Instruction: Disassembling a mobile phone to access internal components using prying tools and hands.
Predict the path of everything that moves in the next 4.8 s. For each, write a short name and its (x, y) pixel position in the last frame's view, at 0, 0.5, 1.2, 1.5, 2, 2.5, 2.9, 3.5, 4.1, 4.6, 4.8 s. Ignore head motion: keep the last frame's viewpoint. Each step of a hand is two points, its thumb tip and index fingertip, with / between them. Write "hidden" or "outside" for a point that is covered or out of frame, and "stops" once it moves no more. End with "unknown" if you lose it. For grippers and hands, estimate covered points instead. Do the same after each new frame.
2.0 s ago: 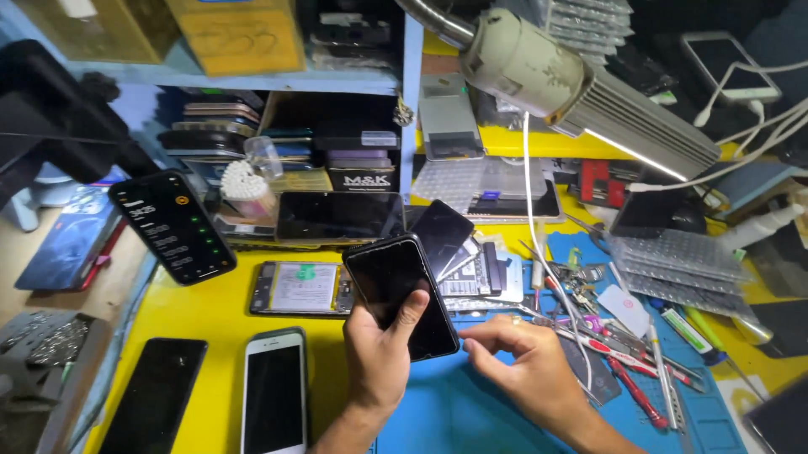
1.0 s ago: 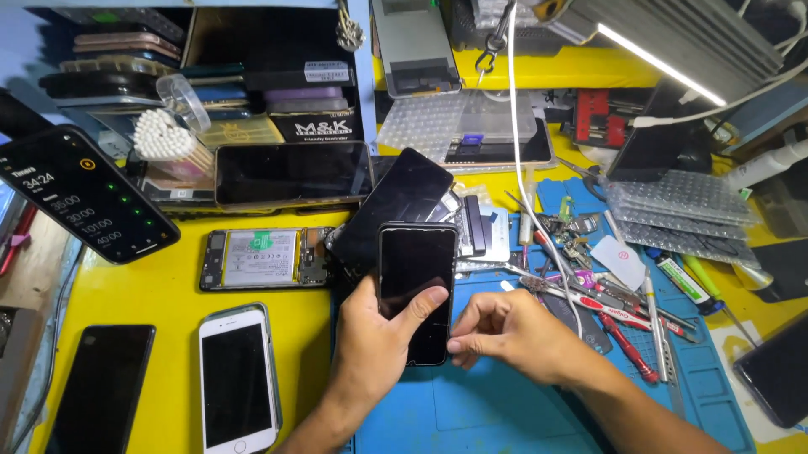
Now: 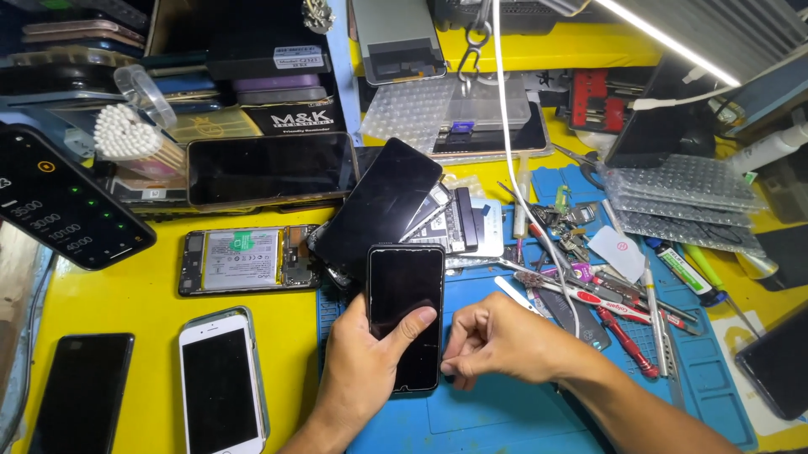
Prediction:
black smartphone: (405, 318) (401, 318) (362, 314) (360, 313) (365, 315) (366, 310) (383, 321) (426, 350) (414, 330) (406, 337) (400, 332)
left hand: (429, 313)/(408, 301) (425, 313)/(408, 294) (381, 301)/(369, 326) (387, 308)/(382, 301) (395, 308)/(389, 297) (396, 305)/(393, 294) (415, 317)/(404, 313) (457, 352)/(439, 318) (457, 360)/(385, 283) (456, 349)/(399, 296) (449, 345)/(396, 301)
right hand: (446, 374)/(456, 368) (450, 373)/(460, 367) (431, 380)/(422, 370) (429, 370)/(420, 365) (427, 369)/(417, 357) (425, 358)/(427, 357) (435, 347)/(431, 344) (467, 328)/(466, 285) (466, 331)/(462, 301) (454, 336)/(448, 318) (451, 333)/(444, 314)

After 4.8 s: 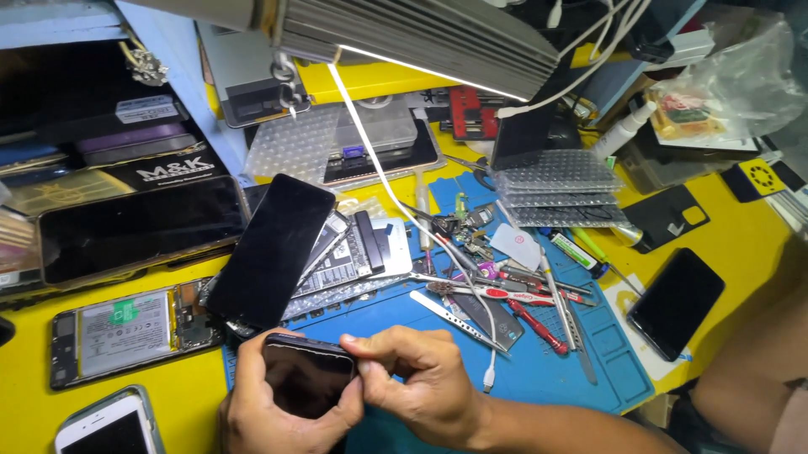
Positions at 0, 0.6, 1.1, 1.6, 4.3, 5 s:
black smartphone: (307, 375) (303, 392) (279, 382) (286, 392) (304, 384) (317, 387)
left hand: (363, 375)/(302, 342) (358, 405)/(298, 357) (348, 389)/(283, 348) (363, 389)/(295, 367) (286, 369)/(281, 343) (377, 382)/(309, 367)
right hand: (358, 364)/(348, 346) (390, 362)/(388, 390) (549, 265)/(535, 257) (620, 295)/(608, 287) (493, 306)/(484, 284) (432, 278)/(438, 283)

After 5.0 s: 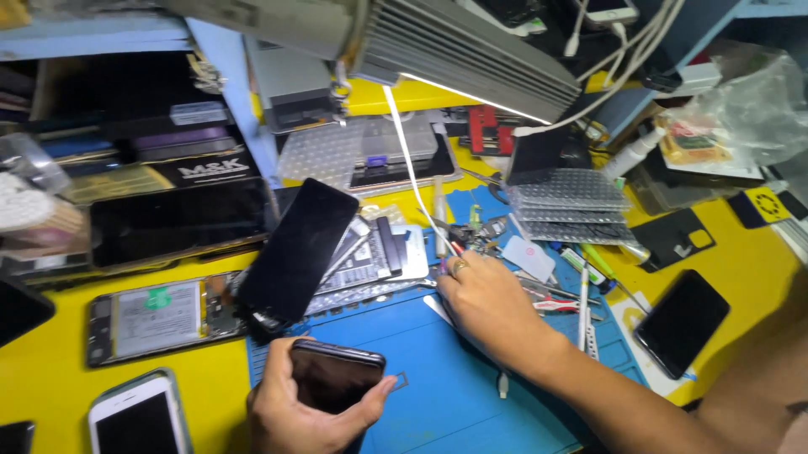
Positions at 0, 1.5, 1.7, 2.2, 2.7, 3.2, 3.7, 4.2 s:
black smartphone: (336, 378) (332, 404) (331, 402) (330, 398) (334, 398) (338, 394) (344, 398) (367, 425)
plain metal tweezers: hidden (498, 355) (499, 393) (501, 401) (415, 410) (481, 407) (500, 392) hidden
left hand: (392, 377)/(329, 359) (393, 396)/(324, 387) (392, 393)/(319, 390) (395, 386)/(319, 392) (394, 386)/(320, 392) (397, 377)/(317, 381) (405, 374)/(321, 387) (402, 401)/(348, 416)
right hand: (445, 284)/(450, 289) (446, 365)/(441, 349) (447, 389)/(459, 381) (419, 392)/(450, 388) (419, 447)/(435, 415) (411, 389)/(437, 385) (415, 380)/(443, 373) (418, 447)/(447, 428)

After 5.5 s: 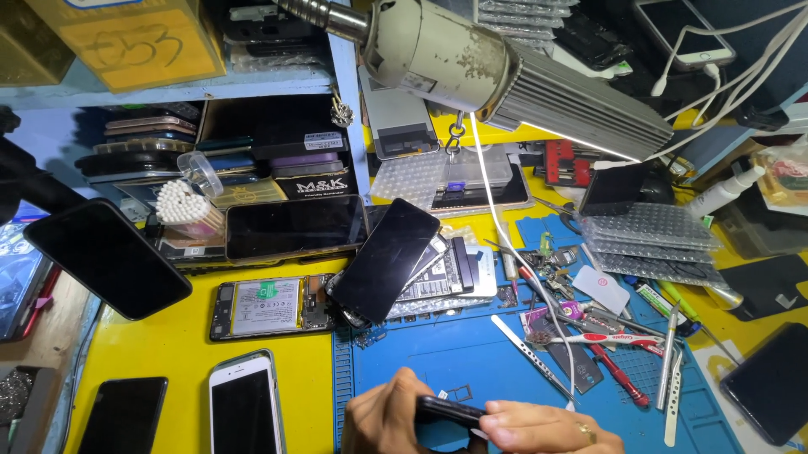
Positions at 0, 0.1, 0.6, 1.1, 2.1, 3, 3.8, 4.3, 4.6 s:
black smartphone: (449, 420) (443, 417) (465, 413) (461, 418) (430, 442) (420, 451) outside outside outside
left hand: (462, 406)/(430, 418) (484, 412)/(420, 408) (515, 425)/(437, 318) (507, 445)/(468, 331) outside/(403, 432) (413, 452)/(404, 437) outside/(446, 448) outside outside
right hand: outside (558, 421)/(534, 422) (542, 397)/(528, 357) (498, 429)/(478, 368) (505, 446)/(494, 403) (511, 446)/(498, 431) outside/(491, 449) outside/(482, 453) outside/(472, 452)

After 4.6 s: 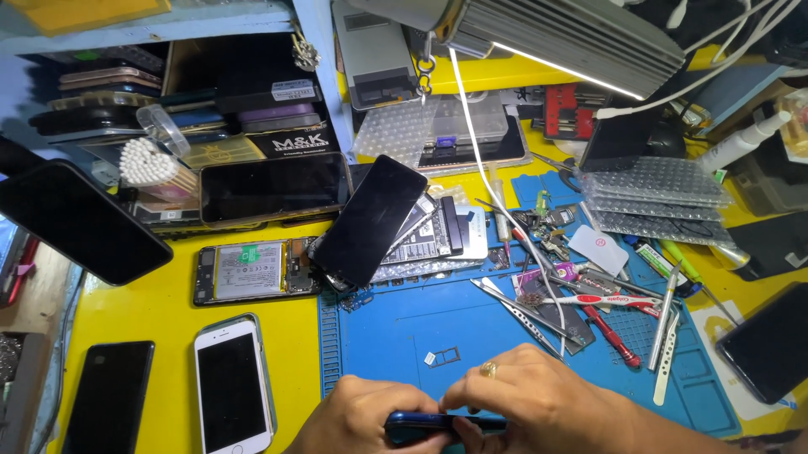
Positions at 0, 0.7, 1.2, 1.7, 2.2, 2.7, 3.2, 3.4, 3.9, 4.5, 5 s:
black smartphone: (436, 425) (417, 423) (403, 394) (418, 337) (418, 342) (416, 341) (409, 356) (416, 357) (419, 359) (416, 362) (423, 381)
left hand: (450, 436)/(435, 424) (441, 426)/(398, 426) (403, 415)/(390, 303) (445, 404)/(406, 285) (439, 407)/(412, 290) (438, 394)/(394, 282) (434, 411)/(396, 299) (425, 407)/(388, 303) (433, 400)/(393, 311) (406, 418)/(391, 316) (420, 428)/(415, 335)
right hand: (450, 417)/(447, 411) (417, 416)/(435, 411) outside/(419, 394) (446, 435)/(419, 351) (446, 435)/(419, 356) (445, 435)/(422, 348) (464, 372)/(459, 302) (468, 356)/(460, 308) (477, 344)/(469, 314) (480, 354)/(466, 328) (483, 389)/(459, 321)

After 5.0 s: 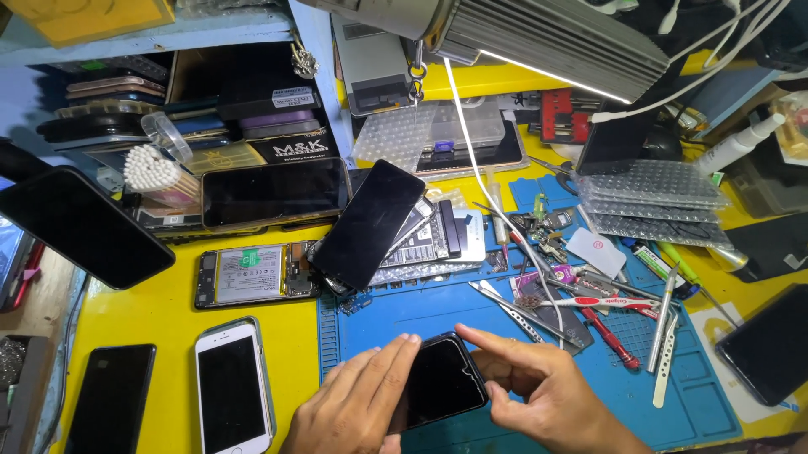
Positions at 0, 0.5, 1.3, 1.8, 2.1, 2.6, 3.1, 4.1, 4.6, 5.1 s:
black smartphone: (423, 385) (423, 401) (417, 410) (421, 395) (389, 398) (356, 414) (329, 428) (380, 406) (404, 412) hidden
dark phone back cover: hidden hidden hidden (464, 391) (435, 396) (373, 409) (373, 409) (457, 383) (468, 389) (469, 386)
left hand: (419, 431)/(414, 339) (449, 425)/(432, 355) (440, 411)/(446, 377) outside/(414, 351) (399, 439)/(404, 370) unknown
right hand: (483, 393)/(459, 326) (479, 387)/(462, 355) (493, 394)/(485, 389) (465, 408)/(462, 324) (468, 385)/(465, 320) (433, 409)/(414, 350) (421, 370)/(424, 361) (483, 378)/(476, 351) (499, 384)/(490, 356) (566, 293)/(560, 284)

